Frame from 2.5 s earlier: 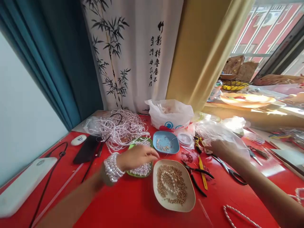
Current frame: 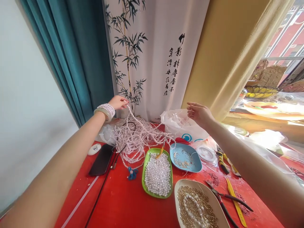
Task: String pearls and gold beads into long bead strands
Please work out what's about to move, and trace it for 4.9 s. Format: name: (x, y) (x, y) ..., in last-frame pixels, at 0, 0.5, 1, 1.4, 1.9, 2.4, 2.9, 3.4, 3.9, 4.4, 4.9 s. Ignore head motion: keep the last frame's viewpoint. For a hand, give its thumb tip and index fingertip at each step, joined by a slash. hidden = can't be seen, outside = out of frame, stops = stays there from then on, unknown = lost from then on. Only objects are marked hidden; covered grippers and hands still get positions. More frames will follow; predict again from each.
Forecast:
long pearl strand: (134, 118) (184, 106) (180, 106) (176, 106) (168, 115) (164, 123) (162, 123) (163, 123) (165, 123) (168, 124) (161, 117)
left hand: (129, 101)/(128, 102) (182, 104)/(190, 87) (160, 111)/(152, 107) (160, 121)/(158, 114) (157, 124)/(160, 110) (157, 121)/(159, 112) (158, 117)/(158, 119) (158, 119)/(157, 122) (158, 116)/(158, 119) (158, 117)/(158, 119) (150, 106)/(155, 100)
right hand: (189, 106)/(189, 105) (180, 86)/(172, 86) (181, 91)/(180, 84) (177, 96)/(177, 87) (164, 112)/(162, 111) (162, 119)/(162, 123) (163, 120)/(162, 125) (165, 119)/(161, 120) (164, 116)/(165, 126) (165, 120)/(164, 128) (162, 115)/(163, 117)

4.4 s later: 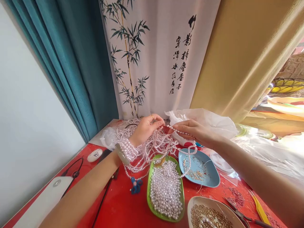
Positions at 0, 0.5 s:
long pearl strand: (177, 130) (168, 121)
left hand: (164, 121)/(164, 124) (154, 108)/(160, 101)
right hand: (173, 126)/(172, 135) (169, 119)/(170, 121)

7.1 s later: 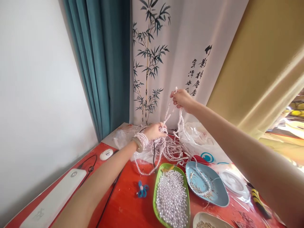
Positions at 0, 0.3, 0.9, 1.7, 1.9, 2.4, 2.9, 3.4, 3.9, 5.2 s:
long pearl strand: (180, 115) (195, 111) (204, 122) (194, 138) (194, 138) (194, 139) (182, 142) (178, 133) (195, 122) (198, 138)
tangled bunch of pearl strands: (161, 146) (154, 141) (152, 136) (153, 135) (154, 136) (155, 136) (154, 139) (158, 143) (157, 141) (152, 142)
left hand: (164, 132)/(164, 124) (153, 130)/(152, 126) (143, 115)/(145, 118) (149, 116)/(150, 118) (149, 118)/(151, 119) (141, 119)/(143, 120) (156, 119)/(161, 119) (157, 140)/(155, 133) (148, 140)/(142, 139) (144, 130)/(140, 134)
right hand: (171, 96)/(172, 98) (189, 87)/(189, 90) (202, 110)/(201, 113) (161, 127)/(156, 127) (162, 123)/(159, 125) (170, 123)/(170, 126) (160, 129)/(156, 126) (170, 115)/(167, 119) (206, 100)/(206, 102) (159, 141)/(159, 141)

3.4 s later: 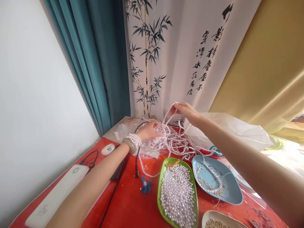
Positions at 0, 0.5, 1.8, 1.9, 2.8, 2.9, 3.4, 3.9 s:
long pearl strand: (185, 127) (205, 112) (208, 131) (208, 131) (194, 132) (188, 128) (201, 115) (203, 115)
tangled bunch of pearl strands: (161, 137) (160, 135) (154, 137) (153, 135) (162, 137) (162, 137) (162, 137) (161, 135)
left hand: (161, 134)/(159, 126) (150, 134)/(145, 133) (147, 124)/(142, 128) (147, 122)/(144, 127) (149, 118)/(148, 116) (164, 125)/(164, 121) (155, 117)/(158, 122) (149, 125)/(145, 120)
right hand: (175, 106)/(171, 110) (220, 85)/(219, 88) (163, 135)/(163, 135) (160, 140)/(160, 134) (185, 117)/(180, 123) (183, 114)/(178, 121) (228, 79)/(224, 86) (239, 91)/(235, 96)

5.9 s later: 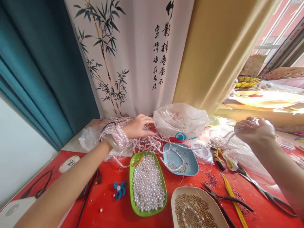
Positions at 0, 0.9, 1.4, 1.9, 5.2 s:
long pearl strand: (214, 142) (185, 151) (178, 153) (201, 141) hidden
left hand: (152, 134)/(154, 124) (171, 143)/(179, 138) (170, 147)/(178, 141) (197, 96)/(196, 96) (125, 137)/(124, 138)

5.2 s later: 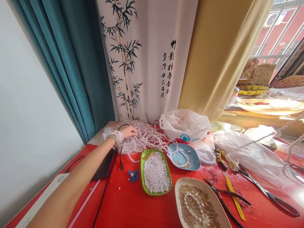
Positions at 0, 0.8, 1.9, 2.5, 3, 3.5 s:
long pearl strand: hidden hidden (230, 159) (219, 160) (230, 163) (295, 163)
left hand: (138, 135)/(137, 136) (169, 144)/(174, 146) (187, 149)/(186, 148) (201, 142)/(197, 139) (221, 130)/(216, 131) (276, 125)/(272, 123)

